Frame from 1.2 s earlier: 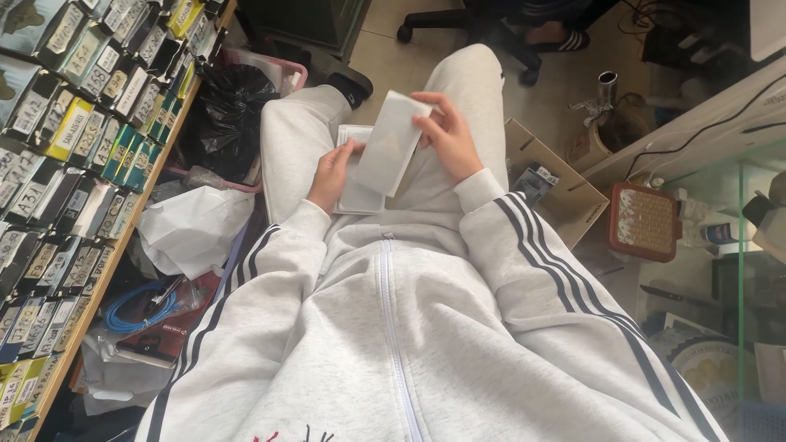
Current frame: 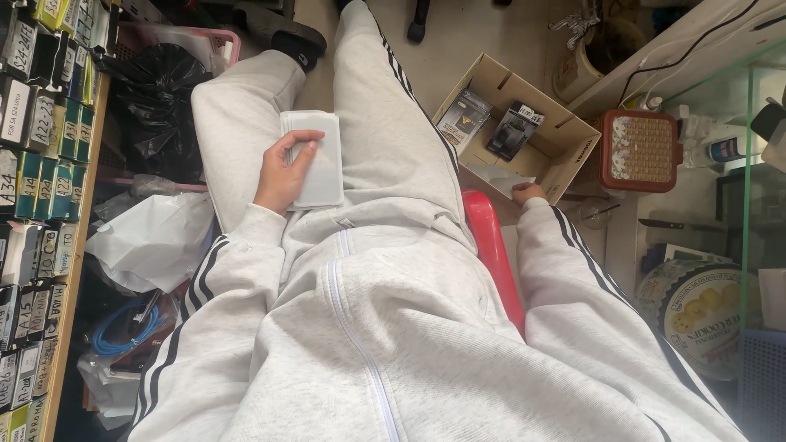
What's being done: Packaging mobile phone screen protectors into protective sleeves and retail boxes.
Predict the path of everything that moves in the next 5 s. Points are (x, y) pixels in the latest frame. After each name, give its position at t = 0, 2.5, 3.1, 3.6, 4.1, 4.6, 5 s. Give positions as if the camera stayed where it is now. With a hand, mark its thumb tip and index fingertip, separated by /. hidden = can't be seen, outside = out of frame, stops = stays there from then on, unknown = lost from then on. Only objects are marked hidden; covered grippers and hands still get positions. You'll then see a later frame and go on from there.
stack of white sleeves: (314, 160) (312, 148) stops
left hand: (314, 142)/(322, 132) (310, 136)/(319, 124) (311, 133)/(321, 122) (309, 128)/(315, 111) (315, 127)/(307, 107) (314, 121)/(315, 116) (320, 118)/(315, 115)

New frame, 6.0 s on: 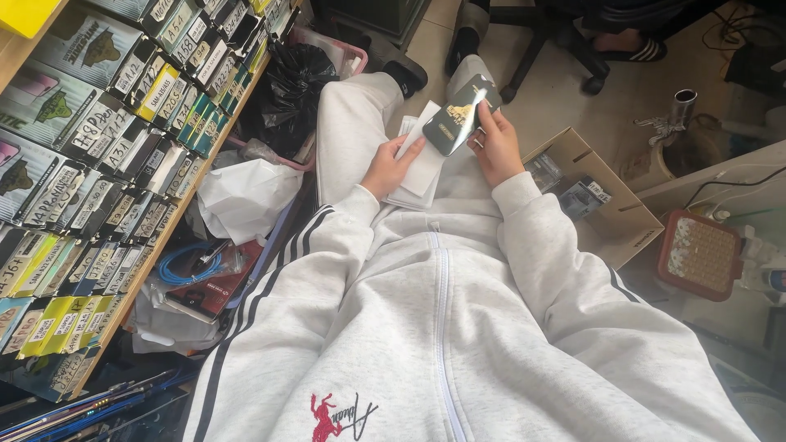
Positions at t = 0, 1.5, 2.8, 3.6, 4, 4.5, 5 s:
right hand: (482, 100)/(474, 113) (452, 116)/(470, 79) (432, 141)/(440, 98) (427, 155)/(417, 126) (439, 135)/(457, 91) (451, 120)/(471, 82) (441, 130)/(446, 94)

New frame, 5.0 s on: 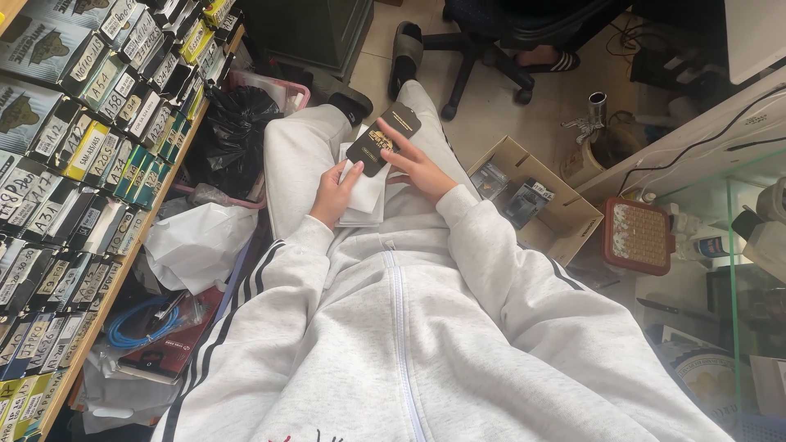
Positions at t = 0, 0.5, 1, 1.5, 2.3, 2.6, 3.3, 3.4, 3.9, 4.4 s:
right hand: (378, 152)/(379, 118) (369, 171)/(358, 147) (370, 171)/(361, 143) (374, 164)/(368, 129) (376, 161)/(376, 121) (370, 175)/(359, 147) (375, 163)/(368, 133) (381, 153)/(384, 114) (374, 161)/(368, 132) (371, 171)/(360, 147)

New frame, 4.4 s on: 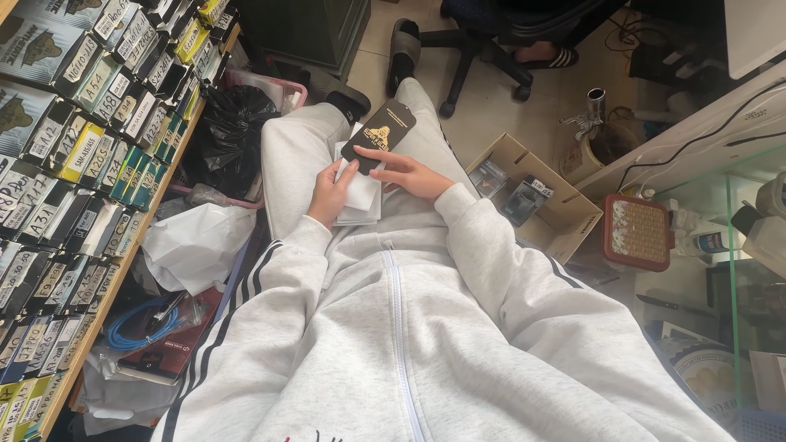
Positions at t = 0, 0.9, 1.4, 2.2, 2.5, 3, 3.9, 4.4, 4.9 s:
right hand: (367, 170)/(356, 146) (378, 149)/(384, 111) (374, 159)/(374, 119) (378, 149)/(387, 109) (372, 159)/(366, 125) (368, 172)/(359, 139) (376, 155)/(381, 113) (373, 161)/(373, 121) (370, 166)/(367, 127)

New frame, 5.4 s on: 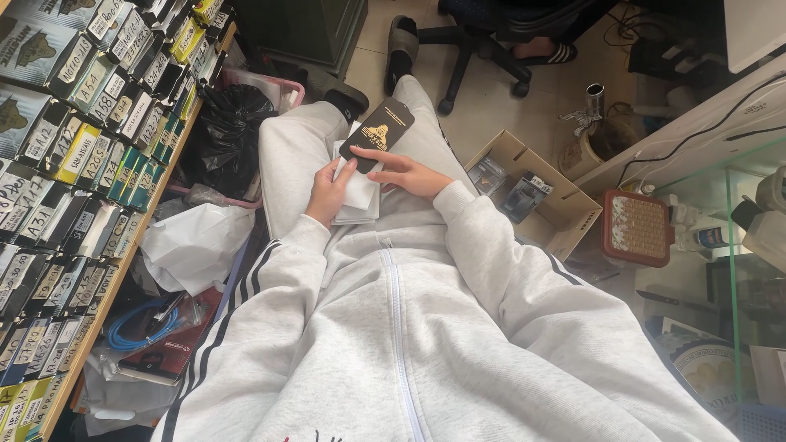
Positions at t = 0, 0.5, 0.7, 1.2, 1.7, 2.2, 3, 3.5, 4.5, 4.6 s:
right hand: (366, 173)/(355, 146) (370, 158)/(366, 122) (360, 178)/(346, 161) (384, 137)/(397, 101) (370, 160)/(361, 133) (365, 169)/(351, 148) (371, 156)/(362, 131) stops

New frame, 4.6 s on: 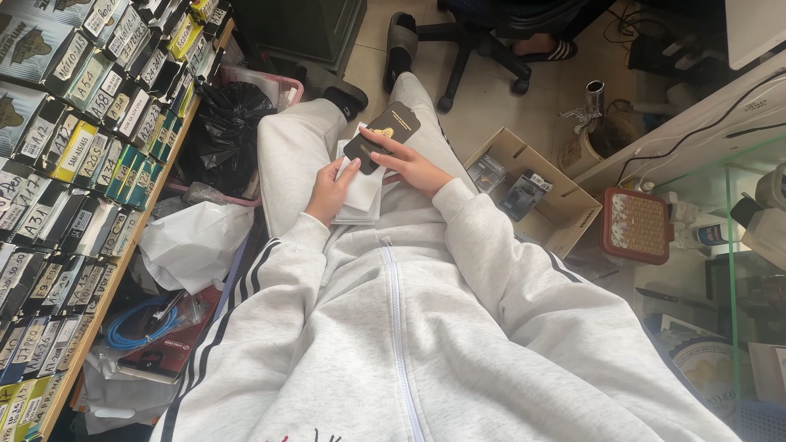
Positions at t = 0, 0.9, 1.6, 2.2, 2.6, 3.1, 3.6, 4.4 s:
stack of white sleeves: (360, 190) (359, 189) (360, 190) (360, 189) (358, 187) (358, 184) (356, 173) (325, 22)
black screen protector with gold logo: (381, 138) (380, 137) (383, 137) (382, 137) (378, 134) (379, 133) (373, 108) outside
left hand: (368, 155)/(370, 170) (367, 155)/(369, 170) (365, 157)/(368, 171) (368, 156)/(371, 170) (361, 155)/(367, 165) (364, 151)/(367, 165) (349, 142)/(360, 156) outside/(326, 13)
right hand: (369, 155)/(362, 126) (370, 156)/(364, 124) (368, 162)/(356, 137) (370, 155)/(361, 129) (369, 154)/(364, 124) (379, 136)/(389, 96) (362, 129)/(349, 108) outside

